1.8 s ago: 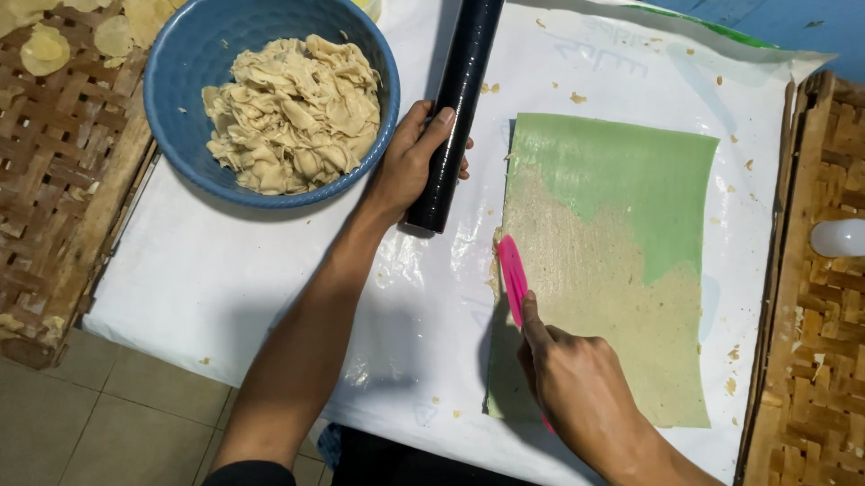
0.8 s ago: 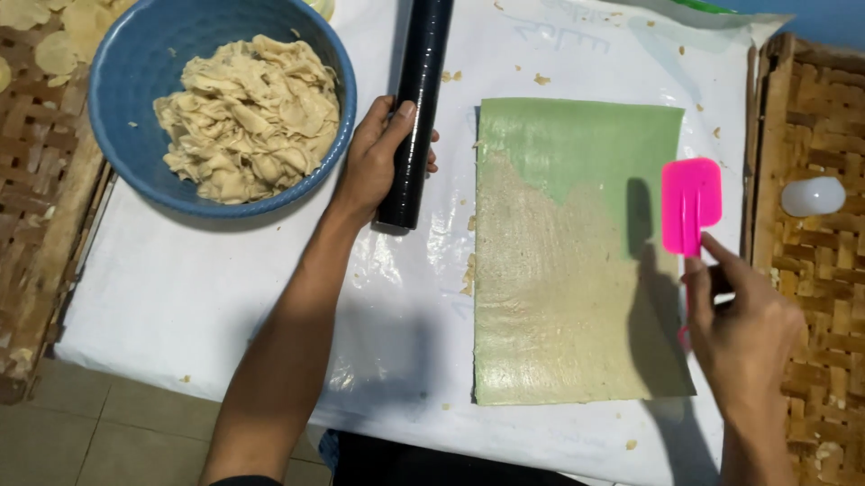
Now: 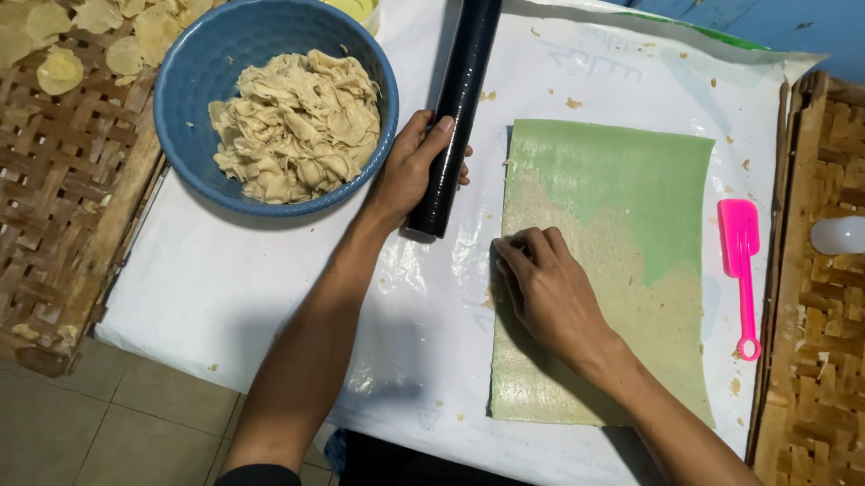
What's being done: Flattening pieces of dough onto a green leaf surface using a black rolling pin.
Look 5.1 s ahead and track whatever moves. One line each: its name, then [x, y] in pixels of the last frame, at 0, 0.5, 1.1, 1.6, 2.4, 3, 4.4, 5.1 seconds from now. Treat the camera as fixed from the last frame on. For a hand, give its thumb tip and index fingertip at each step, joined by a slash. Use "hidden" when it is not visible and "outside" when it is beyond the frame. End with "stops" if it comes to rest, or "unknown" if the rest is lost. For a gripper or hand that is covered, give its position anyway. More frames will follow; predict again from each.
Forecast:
black rolling pin: [459, 97] [461, 96] [469, 77] [465, 86] [468, 89] [459, 94] [458, 103] [562, 250]
small dough scrap: [489, 290] [497, 293] [582, 221] [582, 217] hidden hidden [562, 230] hidden
beige dough lump: hidden hidden hidden hidden hidden [365, 66] [716, 341] [716, 341]
left hand: [447, 120]/[453, 125] [447, 120]/[453, 126] [449, 120]/[456, 124] [450, 120]/[456, 122] [426, 110]/[429, 111] [443, 122]/[447, 123] [439, 138]/[446, 136] [513, 268]/[537, 221]
right hand: [502, 264]/[496, 249] [498, 320]/[489, 306] [587, 233]/[593, 220] [589, 229]/[589, 227] [372, 88]/[366, 65] [391, 70]/[381, 54] [679, 167]/[712, 123] [789, 158]/[752, 141]

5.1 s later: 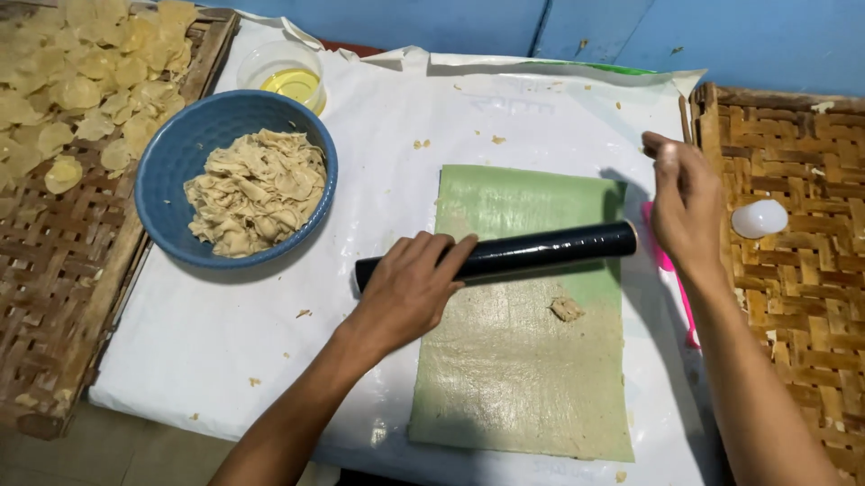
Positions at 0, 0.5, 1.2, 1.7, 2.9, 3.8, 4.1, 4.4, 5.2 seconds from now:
black rolling pin: [496, 257] [489, 249] [489, 218] [489, 271] [502, 311] [494, 314] [498, 291] [490, 324] [505, 257]
left hand: [457, 279]/[469, 234] [489, 248]/[468, 203] [485, 176]/[453, 138] [483, 285]/[489, 238] [514, 328]/[521, 286] [524, 331]/[502, 268] [525, 274]/[498, 219] [519, 346]/[493, 286] [541, 251]/[528, 221]
right hand: [665, 149]/[645, 140] [533, 223]/[529, 191] [534, 152]/[549, 122] [572, 236]/[573, 202] [584, 311]/[595, 257] [571, 324]/[593, 270] [573, 270]/[593, 224] [561, 340]/[594, 287] [624, 140]/[627, 126]

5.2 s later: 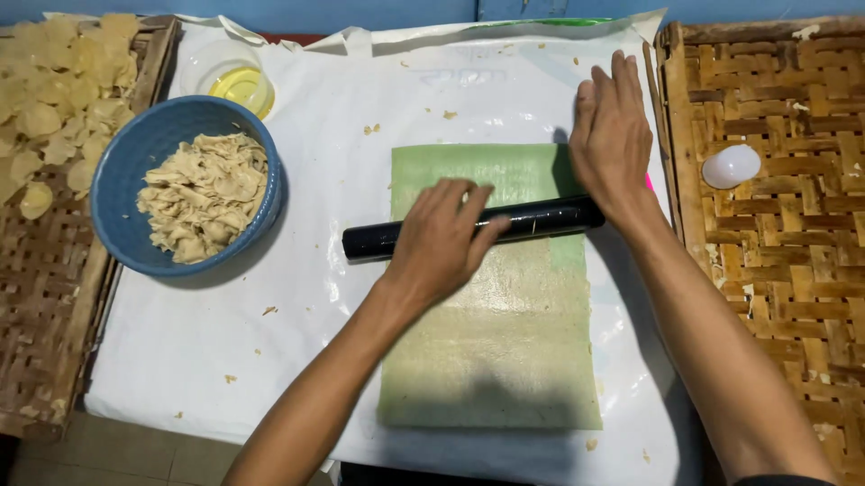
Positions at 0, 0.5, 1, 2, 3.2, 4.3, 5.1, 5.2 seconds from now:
black rolling pin: [476, 227] [457, 187] [448, 316] [458, 209] [445, 204] [447, 200] [404, 184] [402, 185]
green leaf sheet: [488, 281] [488, 281] [483, 281] [440, 283] stops
beige dough lump: hidden hidden hidden hidden hidden [278, 133] [519, 257] [514, 260]
left hand: [505, 216]/[492, 186] [475, 202]/[457, 165] [462, 336]/[464, 292] [469, 137]/[443, 95] [434, 223]/[431, 203] [421, 232]/[416, 233] [410, 205]/[384, 172] [409, 206]/[383, 173]
right hand: [587, 87]/[595, 72] [608, 91]/[579, 106] [530, 150]/[538, 145] [528, 139]/[550, 105] [236, 136]/[217, 118] [278, 146]/[281, 117] [527, 260]/[526, 243] [523, 260]/[524, 251]

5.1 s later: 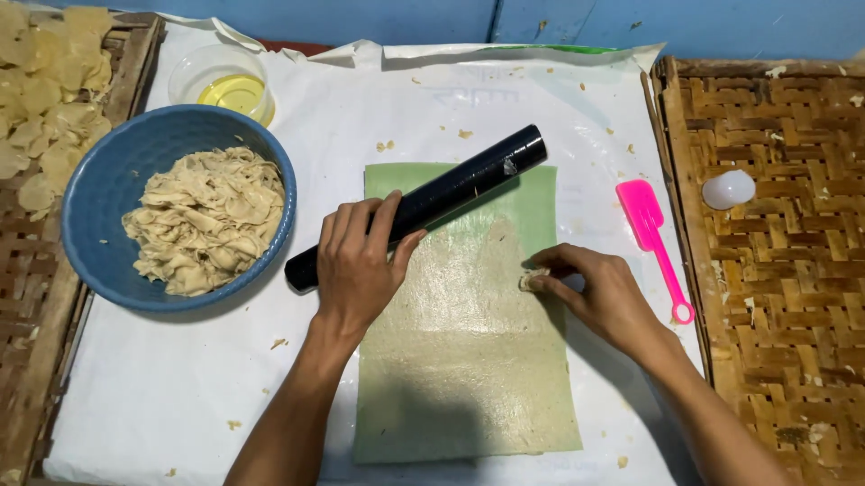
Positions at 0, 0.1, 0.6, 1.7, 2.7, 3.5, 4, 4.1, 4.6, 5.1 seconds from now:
black rolling pin: [416, 208] [414, 209] [416, 213] [489, 279] [488, 322] [478, 248] [485, 329] [488, 331] [485, 275] [493, 337]
beige dough lump: [532, 279] [525, 282] [535, 277] hidden [528, 248] stops
left hand: [423, 229]/[396, 195] [421, 230]/[395, 197] [422, 233]/[396, 200] [485, 294]/[489, 251] [491, 331]/[488, 292] [505, 240]/[477, 199] [506, 348]/[498, 301] [508, 347]/[503, 301] [508, 233]/[477, 183] [496, 370]/[501, 323]
right hand: [534, 282]/[532, 265] [529, 281]/[528, 273] [538, 286]/[543, 266] [562, 277]/[568, 229] [572, 330]/[575, 291] [549, 188]/[562, 162] [557, 316]/[567, 268] [566, 333]/[572, 287] [552, 225]/[567, 183] [570, 372]/[581, 316]

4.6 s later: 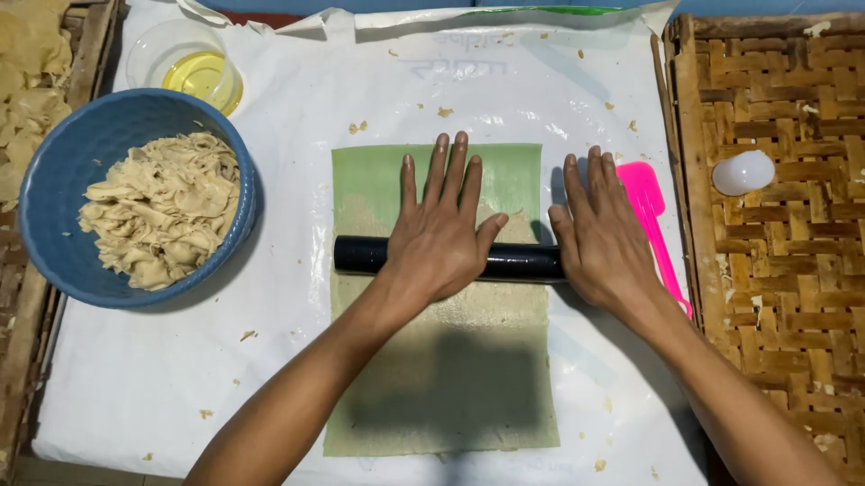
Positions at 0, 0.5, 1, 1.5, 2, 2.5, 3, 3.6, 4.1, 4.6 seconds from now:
black rolling pin: [477, 261] [480, 329] [479, 271] [496, 352] [486, 288] [490, 219] [493, 221] [481, 243] [482, 276] [486, 197]
left hand: [502, 216]/[471, 158] [481, 364]/[487, 316] [481, 283]/[486, 239] [499, 383]/[495, 330] [474, 303]/[475, 256] [495, 159]/[465, 109] [492, 239]/[488, 197] [506, 227]/[479, 179] [496, 315]/[477, 249] [499, 111]/[458, 63]
right hand: [553, 207]/[575, 158] [563, 369]/[579, 309] [551, 254]/[556, 206] [585, 379]/[601, 333] [558, 309]/[568, 255] [549, 165]/[560, 127] [568, 143]/[581, 111] [542, 230]/[553, 177] [541, 312]/[566, 253] [550, 118]/[576, 79]

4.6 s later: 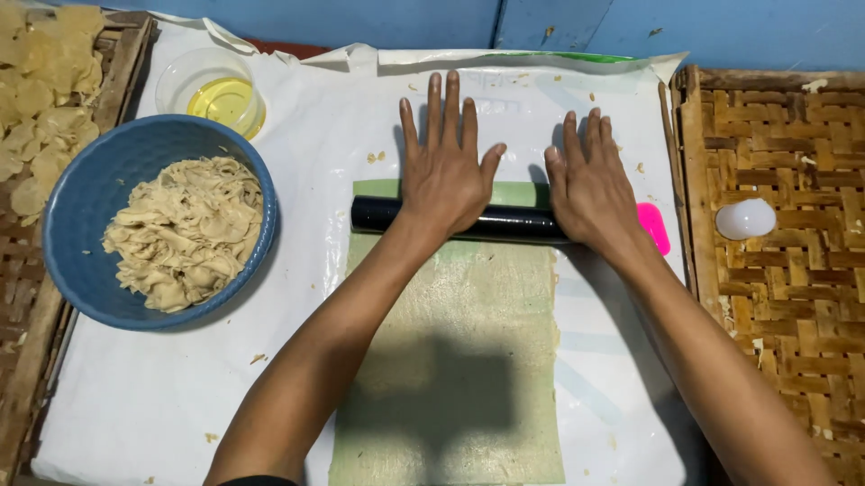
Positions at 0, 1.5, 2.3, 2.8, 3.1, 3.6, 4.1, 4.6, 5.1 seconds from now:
black rolling pin: [489, 223] [497, 313] [493, 241] [489, 283] [496, 322] [512, 388] [375, 341] [329, 326] [329, 333]
pink spatula: [657, 243] [657, 243] [657, 243] [657, 243] [657, 243] [657, 243] [662, 269] [645, 271] [583, 282]
left hand: [503, 144]/[466, 99] [522, 415]/[491, 333] [515, 217]/[473, 166] [508, 242]/[468, 192] [526, 359]/[486, 290] [512, 424]/[501, 374] [361, 381]/[367, 345] [315, 359]/[335, 341] [315, 361]/[337, 344]
right hand: [550, 152]/[573, 117] [555, 373]/[568, 303] [536, 208]/[555, 160] [534, 227]/[551, 180] [548, 330]/[570, 266] [661, 346]/[664, 321] [669, 304]/[684, 292] [648, 294]/[670, 298] [594, 293]/[596, 264]

